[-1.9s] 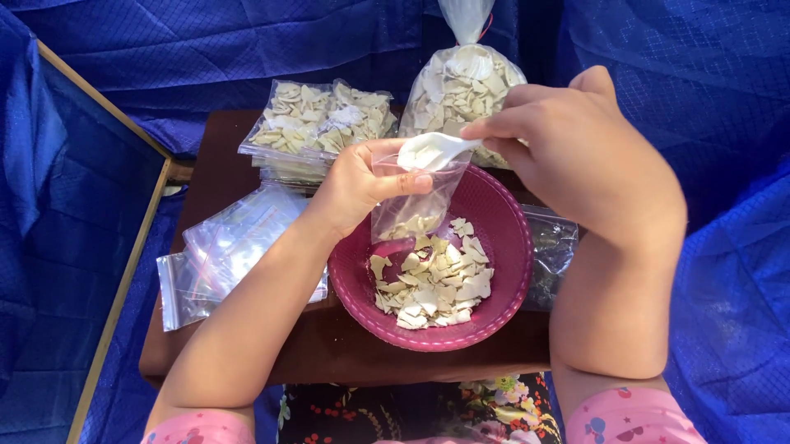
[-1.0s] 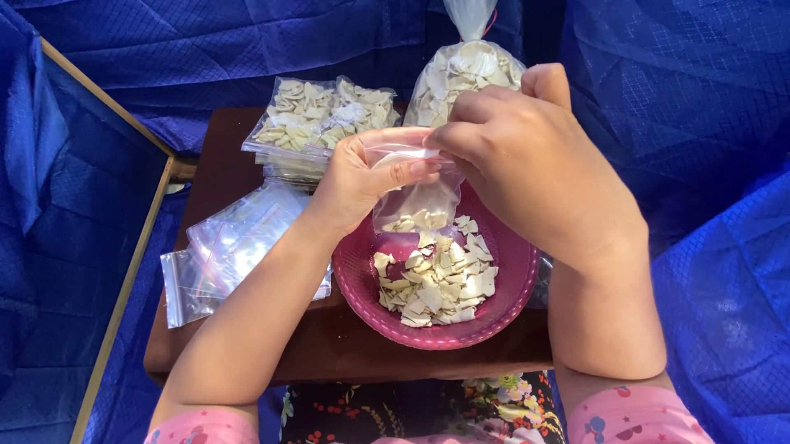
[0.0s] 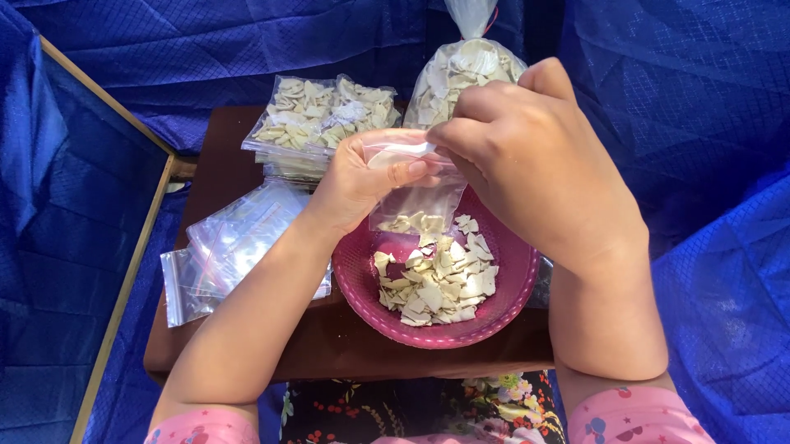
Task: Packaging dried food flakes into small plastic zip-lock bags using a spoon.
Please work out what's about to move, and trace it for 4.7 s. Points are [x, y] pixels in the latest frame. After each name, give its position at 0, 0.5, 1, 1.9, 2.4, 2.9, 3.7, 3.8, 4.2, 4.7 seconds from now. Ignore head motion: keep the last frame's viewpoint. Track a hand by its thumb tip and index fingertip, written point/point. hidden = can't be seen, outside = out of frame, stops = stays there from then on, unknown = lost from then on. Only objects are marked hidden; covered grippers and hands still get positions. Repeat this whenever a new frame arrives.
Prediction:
white plastic spoon: [413, 150] [414, 147] [415, 146] [418, 173] [498, 97] [445, 195] [407, 247] [406, 246] [414, 219] [461, 124]
small clear zip-lock bag, partly filled with flakes: [416, 192] [416, 192] [414, 186] [413, 188] [405, 169] [397, 161] [400, 158] [400, 156] [401, 157] [406, 177]
left hand: [417, 173]/[427, 137] [417, 170]/[427, 138] [417, 166]/[426, 135] [409, 153]/[413, 134] [418, 153]/[421, 129] [404, 129]/[407, 120] [398, 124]/[407, 116] [397, 122]/[408, 117] [388, 119]/[409, 118] [417, 157]/[416, 133]
right hand: [443, 153]/[451, 157] [453, 153]/[445, 145] [458, 153]/[451, 141] [446, 169]/[461, 166] [554, 93]/[554, 77] [462, 176]/[470, 184] [434, 232]/[421, 234] [434, 224]/[423, 229] [465, 200]/[442, 194] [517, 116]/[502, 108]

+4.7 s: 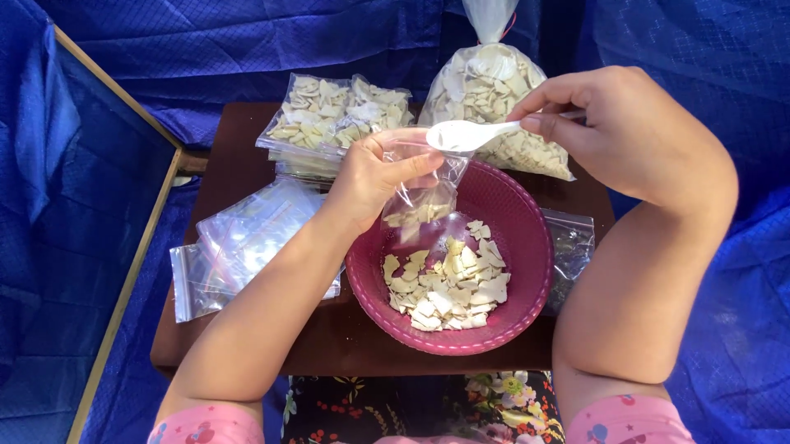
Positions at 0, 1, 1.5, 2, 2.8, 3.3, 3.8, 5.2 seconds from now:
white plastic spoon: [481, 132] [466, 137] [444, 149] [485, 122] [461, 227] [447, 271] [441, 248] [436, 281]
small clear zip-lock bag, partly filled with flakes: [421, 183] [431, 197] [436, 185] [429, 181] [413, 170] [414, 168] [418, 170] [417, 175]
left hand: [434, 162]/[432, 138] [445, 180]/[447, 145] [446, 172]/[450, 139] [433, 151]/[435, 135] [410, 126]/[421, 122] [408, 128]/[418, 121] [418, 132]/[426, 126] [414, 133]/[420, 127]
right hand: [539, 126]/[523, 118] [513, 130]/[504, 130] [479, 144]/[474, 144] [534, 112]/[527, 104] [482, 180]/[478, 195] [456, 257]/[454, 267] [463, 223]/[457, 233] [447, 264]/[449, 273]

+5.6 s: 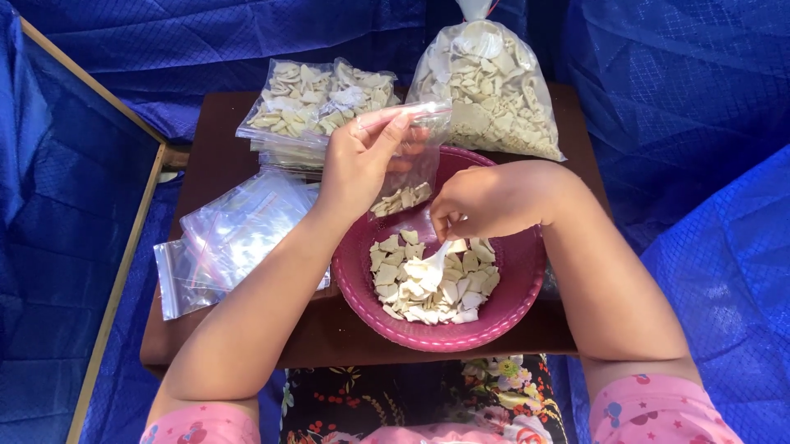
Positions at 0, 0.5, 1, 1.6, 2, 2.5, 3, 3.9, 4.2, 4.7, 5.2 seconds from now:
white plastic spoon: [434, 261] [439, 258] [434, 239] [439, 200] [489, 97] [475, 118] [444, 127] [441, 112] [447, 110] [437, 124] [428, 142]
small clear zip-lock bag, partly filled with flakes: [406, 160] [408, 163] [412, 162] [420, 161] [422, 180] [429, 186] [433, 182] [428, 179] stops
left hand: [402, 116]/[411, 108] [406, 121]/[416, 113] [407, 121]/[417, 112] [422, 144]/[418, 101] [436, 175]/[434, 118] [443, 180]/[439, 117] [441, 170]/[444, 117] [436, 162]/[429, 141] [435, 164]/[429, 144] [437, 166]/[436, 136] [437, 166]/[442, 122]
right hand: [453, 233]/[452, 244] [462, 226]/[455, 239] [455, 213]/[453, 225] [494, 176]/[471, 177] [560, 93]/[533, 81] [529, 110]/[518, 102] [486, 127]/[481, 123] [487, 112]/[479, 105] [493, 108]/[483, 101] [476, 121]/[469, 117] [449, 169]/[447, 133]

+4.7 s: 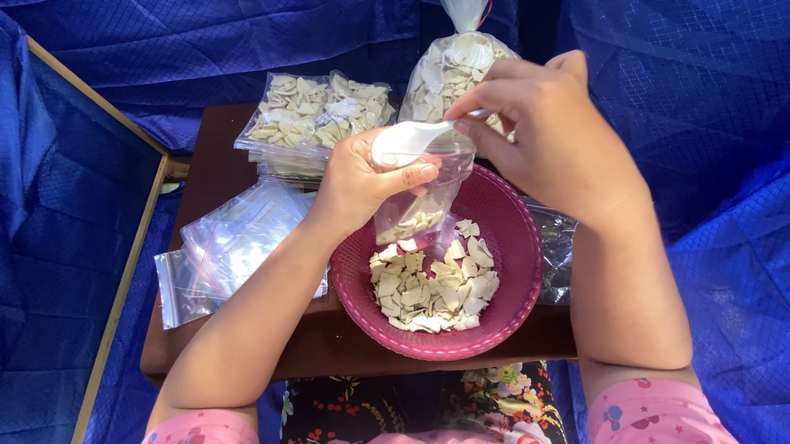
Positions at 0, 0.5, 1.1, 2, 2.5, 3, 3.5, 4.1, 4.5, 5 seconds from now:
white plastic spoon: [426, 133] [417, 151] [414, 148] [445, 250] [432, 276] [438, 278] [425, 260] [433, 208] [470, 111] [463, 111]
small clear zip-lock bag, partly filled with flakes: [421, 190] [419, 192] [424, 185] [396, 168] [398, 170] [401, 170] [401, 170] [408, 175] [417, 188] [413, 185]
left hand: [428, 174]/[427, 145] [428, 174]/[433, 131] [423, 173]/[425, 105] [406, 139]/[412, 134] [406, 139]/[417, 147] [402, 132]/[419, 134] [398, 127]/[414, 131] [411, 160]/[403, 109] [422, 171]/[425, 142] [424, 177]/[410, 118]
right hand: [464, 130]/[456, 126] [439, 177]/[435, 143] [441, 151]/[442, 132] [453, 226]/[463, 229] [434, 268]/[448, 272] [450, 258]/[454, 261] [439, 239]/[444, 242] [473, 194]/[458, 189] [519, 107]/[510, 97] [508, 110]/[506, 101]

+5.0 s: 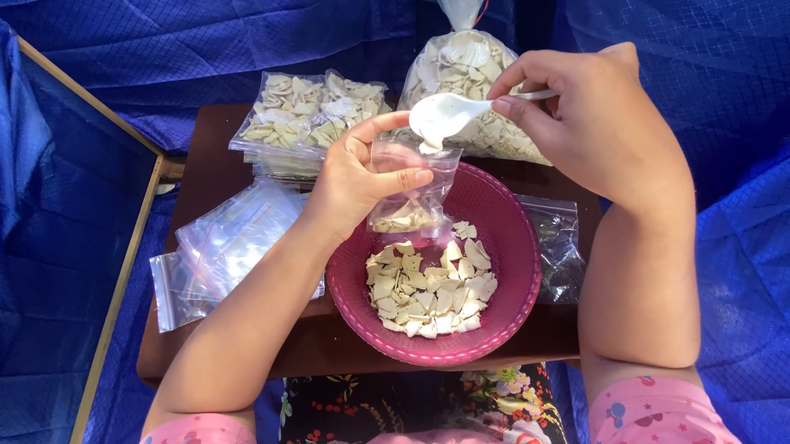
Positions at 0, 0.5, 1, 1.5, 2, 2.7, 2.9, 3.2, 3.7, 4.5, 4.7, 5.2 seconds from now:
white plastic spoon: [462, 111] [463, 115] [452, 135] [454, 124] [504, 153] [413, 253] [412, 270] [415, 288] [421, 256] [482, 133] [487, 121] [472, 133]
small clear zip-lock bag, partly filled with flakes: [411, 185] [414, 188] [419, 192] [414, 177] [409, 183] [406, 178] [408, 181] [412, 181] [414, 180] [417, 192] [420, 195] [421, 198]
left hand: [422, 177]/[408, 117] [423, 178]/[413, 119] [424, 178]/[421, 116] [422, 166]/[403, 113] [424, 170]/[404, 107] [402, 135]/[416, 135] [404, 140]/[414, 142] [412, 154]/[420, 142] [411, 146]/[419, 142] [425, 184]/[422, 127] [426, 189]/[426, 131] [424, 186]/[425, 132]
right hand: [506, 109]/[504, 101] [505, 113]/[502, 108] [470, 151]/[475, 117] [472, 121]/[484, 100] [537, 142]/[543, 142] [450, 223]/[447, 241] [434, 244]/[428, 255] [430, 272]/[426, 277] [442, 238]/[439, 244] [530, 128]/[513, 128] [537, 118]/[520, 120] [521, 126]/[503, 130]

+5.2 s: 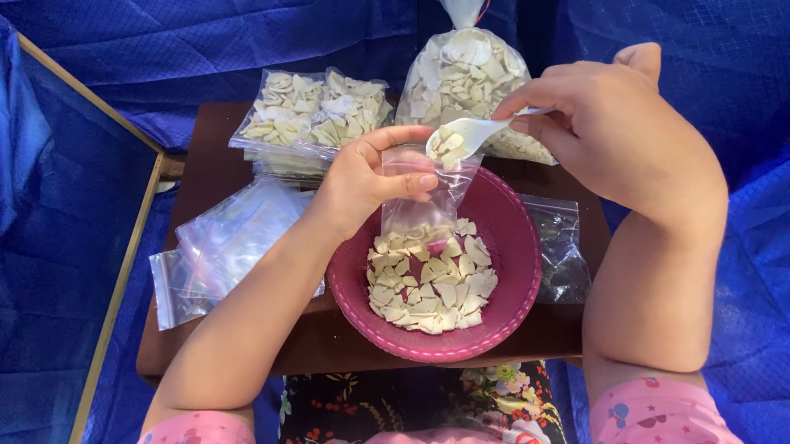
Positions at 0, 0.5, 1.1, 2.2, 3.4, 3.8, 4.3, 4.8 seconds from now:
white plastic spoon: [475, 132] [452, 147] [421, 150] [415, 137] [417, 231] [408, 271] [421, 276] [424, 256]
small clear zip-lock bag, partly filled with flakes: [423, 197] [424, 198] [421, 191] [419, 177] [404, 162] [406, 166] [408, 176] [413, 176]
left hand: [427, 185]/[428, 131] [429, 188]/[430, 137] [428, 176]/[429, 130] [426, 161]/[427, 134] [417, 129]/[416, 126] [400, 129]/[411, 126] [416, 147]/[413, 137] [401, 138]/[423, 127]
right hand: [525, 125]/[507, 129] [506, 140]/[486, 140] [448, 155]/[446, 142] [442, 128]/[446, 117] [441, 217]/[443, 225] [433, 253]/[429, 263] [437, 261]/[433, 264] [444, 242]/[432, 245]

